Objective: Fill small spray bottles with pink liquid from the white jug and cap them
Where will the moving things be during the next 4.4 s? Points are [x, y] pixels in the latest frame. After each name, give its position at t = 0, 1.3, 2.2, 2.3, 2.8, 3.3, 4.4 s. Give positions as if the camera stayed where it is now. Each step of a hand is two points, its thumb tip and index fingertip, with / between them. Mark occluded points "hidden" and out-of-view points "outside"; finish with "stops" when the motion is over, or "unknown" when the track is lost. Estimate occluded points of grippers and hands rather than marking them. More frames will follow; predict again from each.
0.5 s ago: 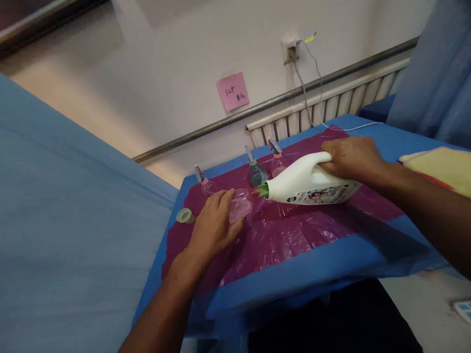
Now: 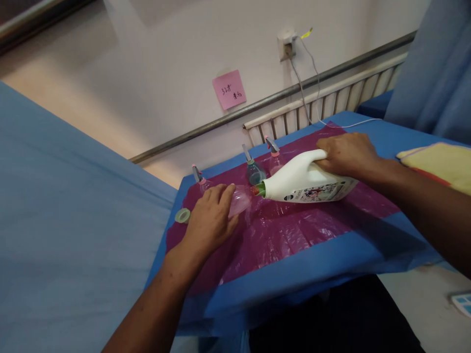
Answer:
clear pink bottle without cap: [238, 200] [240, 197] [241, 195] [240, 195] [241, 194] [242, 193] [244, 188]
left hand: [233, 213]/[234, 188] [231, 209]/[238, 182] [231, 207]/[240, 180] [230, 207]/[239, 180] [229, 205]/[240, 179] [228, 204]/[240, 178] [228, 193]/[246, 173]

